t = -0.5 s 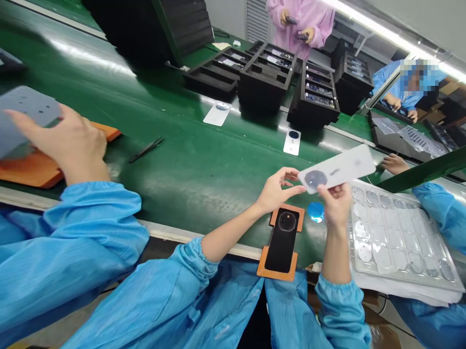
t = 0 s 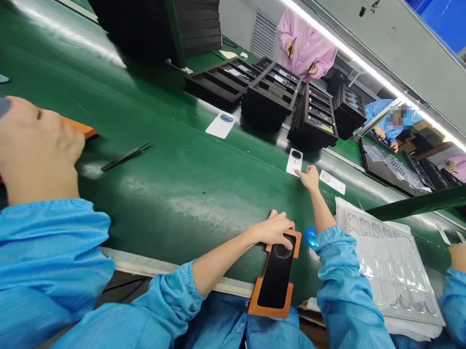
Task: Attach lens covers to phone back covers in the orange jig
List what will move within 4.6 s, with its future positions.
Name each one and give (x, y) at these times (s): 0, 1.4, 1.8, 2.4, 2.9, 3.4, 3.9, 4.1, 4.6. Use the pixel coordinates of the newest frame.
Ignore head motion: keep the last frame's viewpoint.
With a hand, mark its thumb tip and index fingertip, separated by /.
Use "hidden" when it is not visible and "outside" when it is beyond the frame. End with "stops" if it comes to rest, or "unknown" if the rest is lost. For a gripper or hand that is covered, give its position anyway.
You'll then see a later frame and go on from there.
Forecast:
white phone back cover: (295, 162) (284, 184) (279, 181) (280, 184) (283, 186) (297, 207) (304, 212) stops
clear plastic tray: (386, 264) (374, 263) (372, 263) (388, 264) stops
left hand: (295, 250)/(289, 240) (293, 198)/(286, 191) (287, 195)/(282, 191) (287, 192)/(284, 191) (291, 197)/(287, 197) (299, 211)/(302, 209) (303, 221)/(308, 210) stops
right hand: (297, 173)/(306, 170) (444, 279)/(443, 279) (453, 283)/(454, 286) (290, 257)/(280, 248) (286, 254)/(280, 248) (307, 213)/(304, 214) stops

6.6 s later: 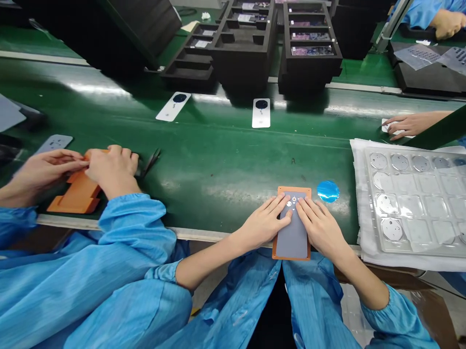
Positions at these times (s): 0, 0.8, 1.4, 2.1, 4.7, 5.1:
white phone back cover: (293, 225) (294, 224) (295, 220) (306, 221) (357, 128) (357, 128)
white phone back cover: (261, 112) (261, 112) (261, 112) (261, 112) hidden (308, 147)
clear plastic tray: (419, 199) (419, 199) (419, 199) (419, 199) (445, 206) (442, 202)
left hand: (282, 222)/(291, 214) (281, 227)/(292, 213) (281, 228)/(291, 213) (285, 221)/(289, 191) unknown
right hand: (307, 220)/(296, 207) (301, 222)/(296, 205) (307, 232)/(298, 211) (311, 228)/(299, 216) (375, 231)/(382, 237) (381, 231)/(391, 239)

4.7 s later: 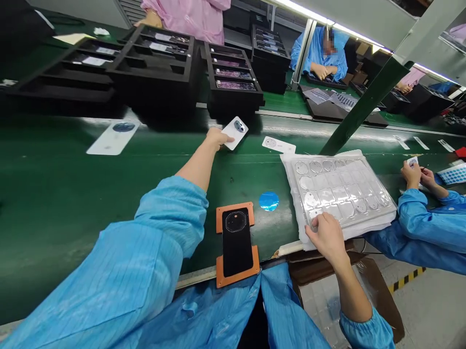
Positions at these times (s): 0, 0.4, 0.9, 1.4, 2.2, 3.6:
white phone back cover: hidden (232, 167) (208, 168) (205, 169) (211, 172) (219, 171)
clear plastic tray: (341, 191) (337, 189) (330, 185) (327, 186) (327, 185) (332, 187)
right hand: (310, 224)/(315, 227) (312, 222)/(319, 225) (315, 221)/(321, 224) (319, 220)/(321, 224) (318, 237)/(316, 233) (353, 221)/(349, 215)

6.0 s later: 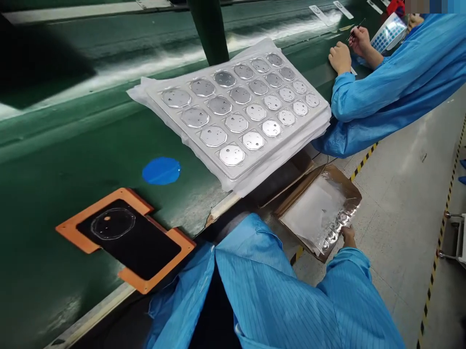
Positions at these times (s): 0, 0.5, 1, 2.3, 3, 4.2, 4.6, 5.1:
white phone back cover: hidden hidden hidden outside outside outside hidden (100, 249)
round silver lens cover: (232, 154) (232, 154) (235, 155) (87, 230) (87, 230) (87, 230) (87, 230) hidden
round blue protective film: hidden hidden hidden hidden hidden (143, 139) (128, 174) (128, 174)

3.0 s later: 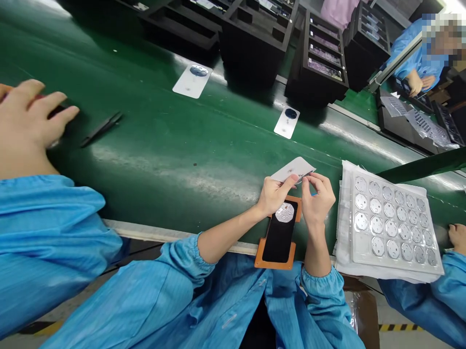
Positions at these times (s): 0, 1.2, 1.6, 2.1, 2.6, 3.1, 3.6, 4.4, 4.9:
white phone back cover: (293, 172) (292, 161) (314, 201) (295, 237) (289, 237) (287, 234) (326, 231) (347, 230) (359, 178)
round blue protective film: hidden (329, 190) (316, 204) stops
left hand: (297, 176)/(301, 176) (287, 157)/(289, 157) (282, 190)/(290, 186) (274, 231)/(289, 225) (270, 228)/(280, 218) (266, 238)/(279, 225) (312, 232)/(313, 226) (310, 213)/(302, 219) (289, 174)/(287, 172)
right hand: (307, 178)/(304, 179) (334, 197)/(331, 198) (329, 210)/(330, 213) (301, 234)/(292, 223) (294, 230)/(287, 214) (293, 244)/(286, 224) (327, 223)/(329, 219) (310, 217)/(313, 206) unknown

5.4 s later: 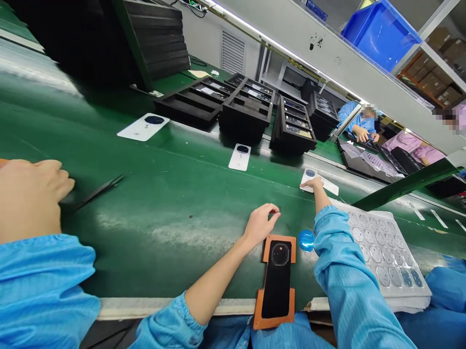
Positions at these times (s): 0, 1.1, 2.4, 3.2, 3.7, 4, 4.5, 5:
white phone back cover: (309, 180) (289, 203) (282, 212) (297, 222) (298, 223) (298, 222) (301, 223) (291, 213)
round silver lens cover: hidden (347, 230) (282, 253) stops
left hand: (278, 213)/(278, 215) (278, 207)/(273, 202) (283, 212)/(280, 214) (289, 220)/(293, 217) (290, 221)/(293, 214) (289, 221)/(292, 215) (291, 222)/(294, 214) (278, 206)/(278, 202)
right hand: (303, 180)/(312, 177) (343, 235)/(347, 229) (292, 233)/(294, 237) (297, 219)/(294, 222) (296, 219)/(293, 222) (296, 218)/(294, 222) (297, 218)/(294, 221) (314, 225)/(313, 227)

